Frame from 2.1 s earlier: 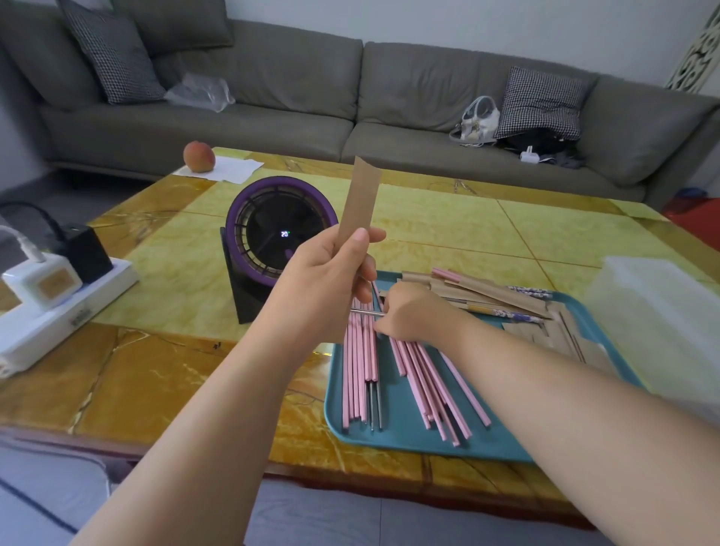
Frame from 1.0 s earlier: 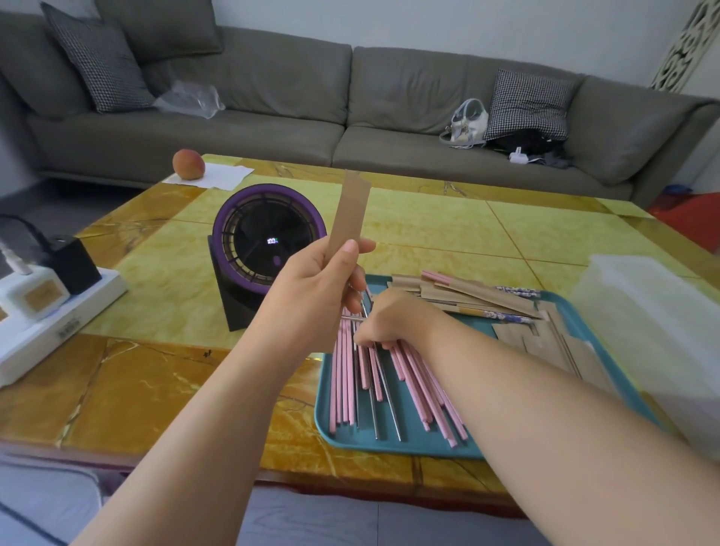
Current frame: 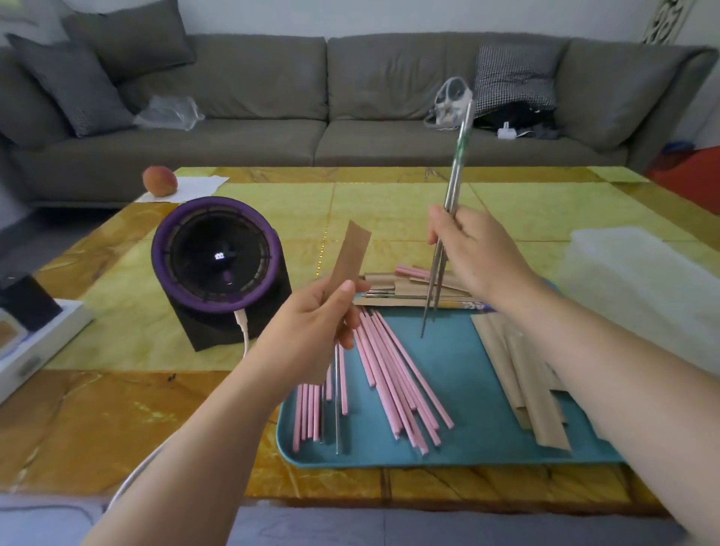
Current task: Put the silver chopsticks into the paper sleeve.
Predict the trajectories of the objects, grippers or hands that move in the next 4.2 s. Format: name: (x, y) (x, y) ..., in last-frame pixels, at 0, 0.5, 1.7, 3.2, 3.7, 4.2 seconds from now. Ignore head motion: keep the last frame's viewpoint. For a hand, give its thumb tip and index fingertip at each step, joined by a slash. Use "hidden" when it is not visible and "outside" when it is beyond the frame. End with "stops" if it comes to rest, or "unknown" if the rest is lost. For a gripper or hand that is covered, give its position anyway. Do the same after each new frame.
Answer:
brown paper sleeve: (335, 293) (420, 313) (449, 343) (436, 360) (479, 274) (493, 296)
pair of silver chopsticks: (449, 214) (518, 230) (482, 285) (422, 300) (416, 261) (414, 301)
left hand: (349, 281)/(371, 288) (405, 294)/(418, 311) (431, 332)/(449, 355) (424, 318)/(449, 330) (409, 292)/(417, 273) (434, 346)/(443, 327)
right hand: (433, 200)/(426, 237) (504, 219)/(490, 241) (467, 268)/(458, 285) (462, 255)/(463, 221) (471, 290)/(465, 297) (492, 305)/(490, 299)

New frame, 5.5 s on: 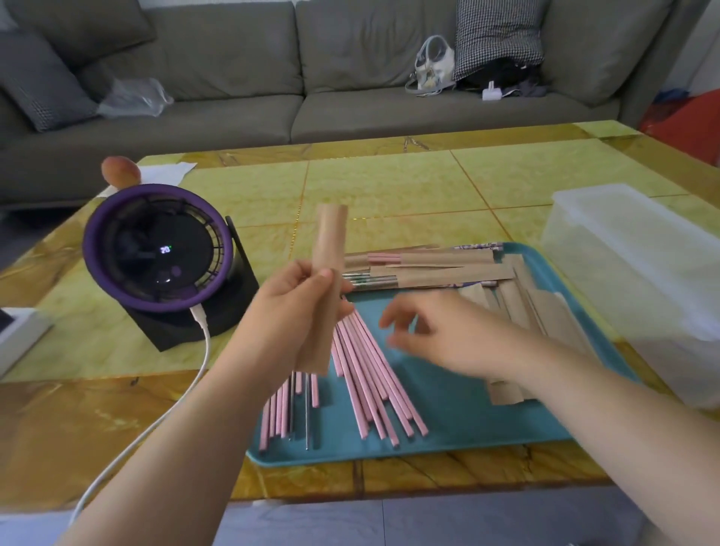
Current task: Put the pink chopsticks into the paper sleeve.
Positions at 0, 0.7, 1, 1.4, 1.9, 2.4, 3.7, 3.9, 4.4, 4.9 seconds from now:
brown paper sleeve: (325, 287) (291, 295) (293, 297) (289, 306) (332, 327) (349, 344) (344, 350) (337, 349) (355, 362) (352, 358)
pair of pink chopsticks: (388, 369) (412, 334) (415, 327) (446, 309) (496, 226) (502, 207) (449, 238) (501, 203) (436, 266) (404, 286)
left hand: (329, 269)/(339, 273) (316, 265)/(314, 255) (306, 266)/(314, 254) (299, 257)/(313, 262) (342, 287)/(365, 277) (374, 286)/(397, 322) (383, 298)/(401, 325) (377, 304)/(392, 323) (399, 325)/(414, 351) (396, 316)/(413, 341)
right hand: (380, 334)/(375, 324) (437, 354)/(422, 336) (428, 340)/(397, 298) (431, 303)/(389, 255) (484, 195)/(466, 220) (494, 182)/(486, 206) (462, 209)/(442, 215) (511, 177)/(477, 201) (444, 218)/(431, 252) (435, 227)/(429, 199)

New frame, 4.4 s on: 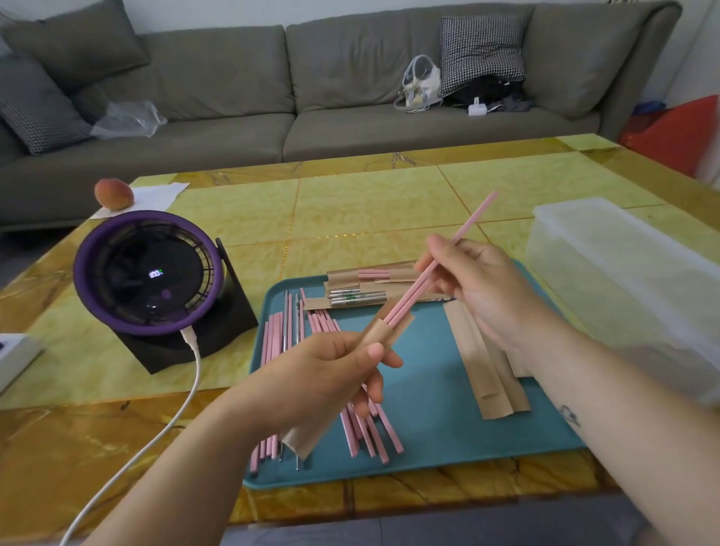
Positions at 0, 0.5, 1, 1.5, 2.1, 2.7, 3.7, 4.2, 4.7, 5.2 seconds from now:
brown paper sleeve: (343, 381) (336, 376) (336, 307) (409, 276) (420, 284) stops
pair of pink chopsticks: (419, 284) (389, 305) (311, 256) (358, 287) (362, 293) stops
brown paper sleeve: (477, 361) (477, 361) (477, 361) (477, 361) (479, 361) (400, 368) (260, 303) (276, 305) (285, 304) (297, 306)
pair of pink chopsticks: hidden hidden hidden hidden hidden hidden (364, 386) (412, 372) (414, 360) (415, 370)
pair of pink chopsticks: hidden hidden hidden hidden hidden hidden hidden (412, 385) (422, 398) (422, 398)
left hand: (385, 343)/(401, 367) (382, 334)/(399, 358) (326, 268)/(358, 258) (379, 333)/(383, 309) (386, 368)/(386, 330) (360, 318)/(368, 307) (300, 293)/(319, 295) (307, 300)/(326, 301) (311, 301)/(329, 301) (319, 303)/(335, 303)
right hand: (426, 237)/(415, 270) (417, 246)/(411, 219) (346, 343)/(349, 340) (436, 270)/(427, 266) (450, 334)/(451, 298) (372, 361)/(365, 332) (343, 383)/(336, 375) (410, 388)/(402, 363) (421, 368)/(409, 364) (399, 361)/(396, 346)

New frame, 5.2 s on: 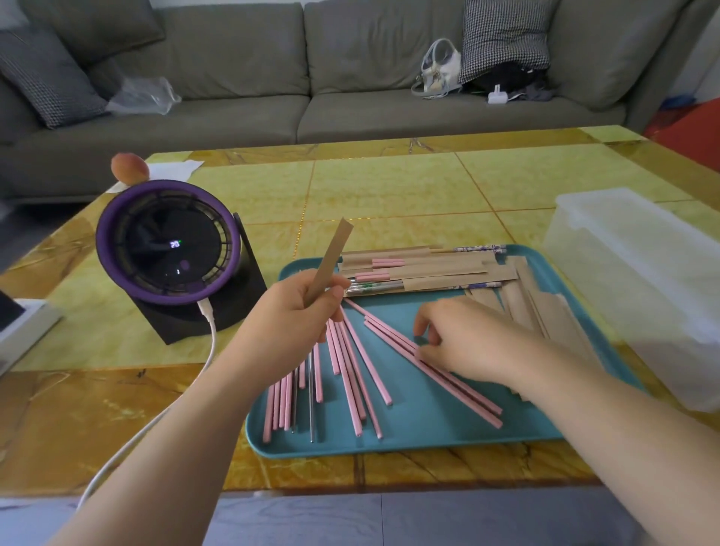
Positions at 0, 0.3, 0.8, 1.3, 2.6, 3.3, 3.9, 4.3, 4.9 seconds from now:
brown paper sleeve: (323, 276) (326, 277) (383, 287) (391, 286) (348, 287) (378, 340) (370, 347) (367, 352) (364, 358)
pair of pink chopsticks: (428, 353) (443, 363) (466, 336) (426, 300) (465, 252) (505, 203) (468, 245) (442, 286) (464, 249)
left hand: (336, 281)/(352, 281) (340, 283)/(354, 282) (390, 306)/(403, 291) (397, 299)/(394, 303) (335, 232)/(385, 252) (399, 279)/(437, 309) (408, 306)/(430, 329) (408, 310)/(429, 333) (410, 317)/(431, 338)
right hand: (412, 343)/(409, 329) (435, 365)/(448, 362) (435, 321)/(459, 339) (426, 299)/(436, 323) (446, 239)/(438, 239) (499, 181)/(485, 193) (463, 223)/(447, 225) (417, 279)/(411, 287) (468, 212)/(467, 216)

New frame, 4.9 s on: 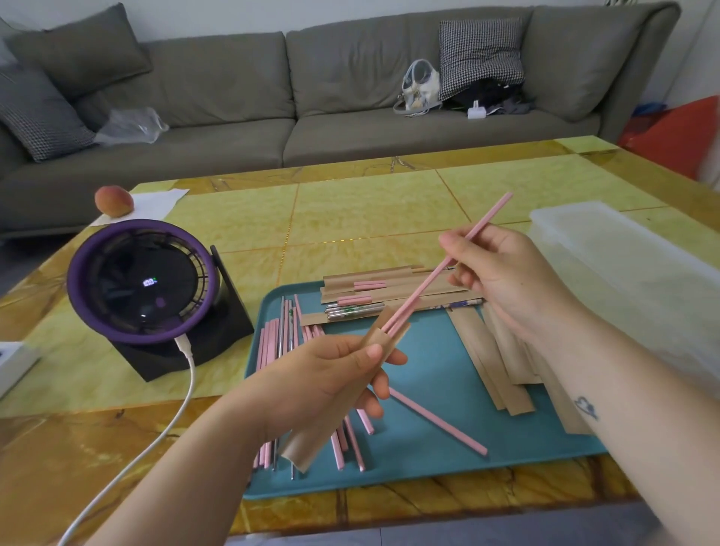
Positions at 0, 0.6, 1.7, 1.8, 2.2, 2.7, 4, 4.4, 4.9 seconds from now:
brown paper sleeve: (341, 390) (350, 389) (404, 323) (404, 323) (404, 323) (398, 315) hidden (409, 324) (409, 324)
pair of pink chopsticks: (433, 276) (403, 307) (465, 316) stops
brown paper sleeve: (479, 360) (479, 360) (479, 360) (479, 360) (504, 366) (518, 345) (335, 345) (243, 324) (223, 328)
pair of pink chopsticks: (422, 412) (422, 412) (422, 412) (422, 412) (422, 412) (422, 412) (422, 412) (404, 402) (374, 383)
left hand: (385, 345)/(409, 364) (389, 337)/(415, 357) (397, 377)/(407, 353) (397, 379)/(407, 353) (398, 378)/(406, 350) (407, 376)/(409, 344) (365, 339)/(373, 313) (283, 275)/(304, 277) (268, 278)/(287, 276)
right hand: (439, 236)/(439, 241) (429, 244)/(414, 235) (463, 274)/(452, 260) (463, 305)/(457, 295) (478, 335)/(463, 321) (487, 313)/(457, 302) (368, 311)/(353, 313) (388, 389)/(373, 357) (377, 381)/(354, 351)

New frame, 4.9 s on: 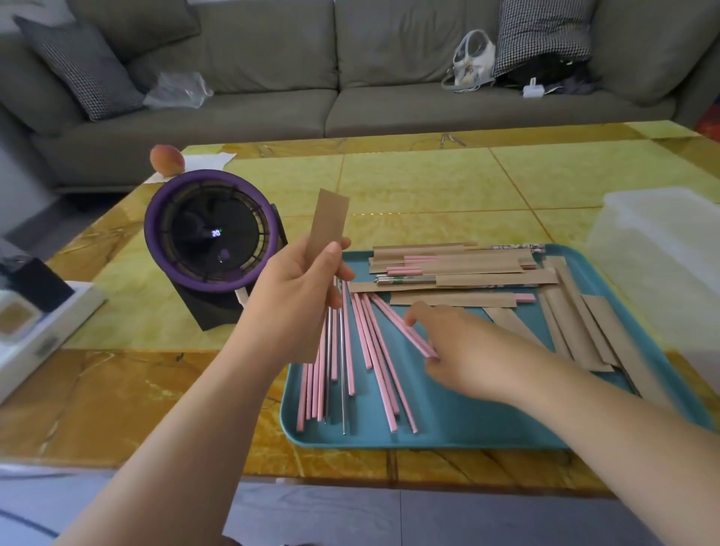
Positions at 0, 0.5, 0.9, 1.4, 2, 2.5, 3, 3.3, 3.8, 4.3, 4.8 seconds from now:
brown paper sleeve: (318, 270) (323, 274) (352, 309) (381, 322) (406, 343) (407, 339) (392, 340) (386, 341) (403, 345) (409, 327) (453, 254)
pair of pink chopsticks: (430, 352) (448, 334) (516, 214) (555, 212) (553, 213) (501, 243) (477, 256) (520, 223) (477, 269) (451, 271) (389, 235)
left hand: (333, 236)/(352, 237) (336, 241)/(354, 245) (371, 265)/(389, 270) (397, 262)/(433, 296) (432, 289)/(455, 335) (438, 296)/(463, 336) (428, 298)/(446, 325) (417, 299)/(426, 319) (442, 316)/(449, 340) (435, 290)/(454, 314) (421, 262)/(435, 256)
right hand: (426, 352)/(404, 321) (451, 323)/(407, 325) (534, 189)/(494, 207) (541, 182)/(527, 209) (546, 181)/(527, 209) (486, 227)/(477, 239) (469, 242)/(456, 252) (540, 190)/(511, 216) (455, 250)/(447, 274) (446, 245)/(440, 205) (464, 273)/(465, 279)

